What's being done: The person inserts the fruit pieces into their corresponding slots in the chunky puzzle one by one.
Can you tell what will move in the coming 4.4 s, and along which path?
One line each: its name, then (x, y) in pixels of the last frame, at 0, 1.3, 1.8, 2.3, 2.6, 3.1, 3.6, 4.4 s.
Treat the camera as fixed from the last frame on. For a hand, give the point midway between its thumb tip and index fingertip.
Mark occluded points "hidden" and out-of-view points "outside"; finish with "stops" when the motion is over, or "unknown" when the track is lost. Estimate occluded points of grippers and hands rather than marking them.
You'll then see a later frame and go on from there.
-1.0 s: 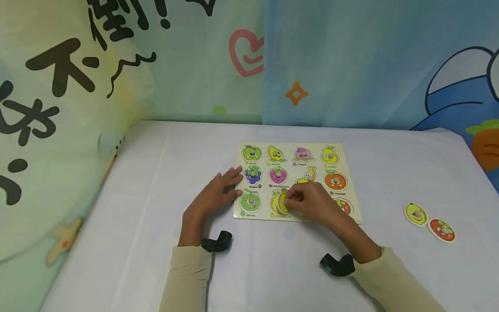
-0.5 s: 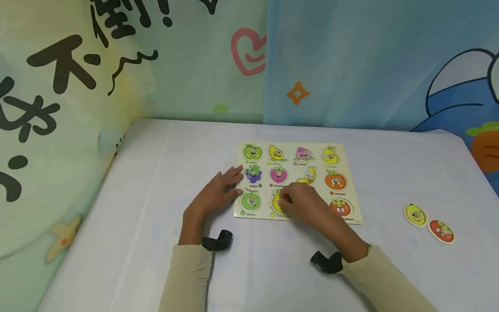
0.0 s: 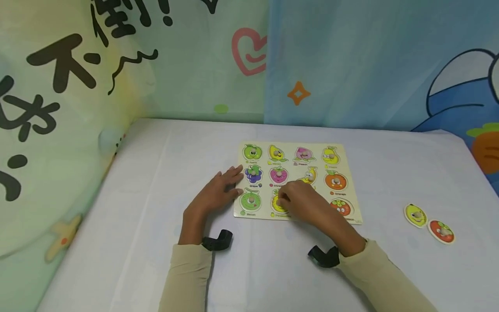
yellow lemon puzzle piece: (416, 216) (416, 216) (416, 216) (416, 216) (417, 214) (406, 206) (377, 197) (322, 203)
right hand: (288, 202) (347, 203) (385, 207) (420, 205) (421, 213) (411, 205) (383, 195) (332, 203)

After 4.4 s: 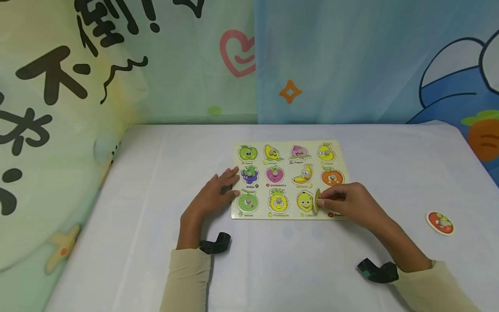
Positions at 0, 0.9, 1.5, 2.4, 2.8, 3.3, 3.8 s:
yellow lemon puzzle piece: (317, 201) (305, 201) stops
right hand: (327, 200) (312, 200) (312, 201) (368, 193) (424, 198) (455, 210) (448, 218)

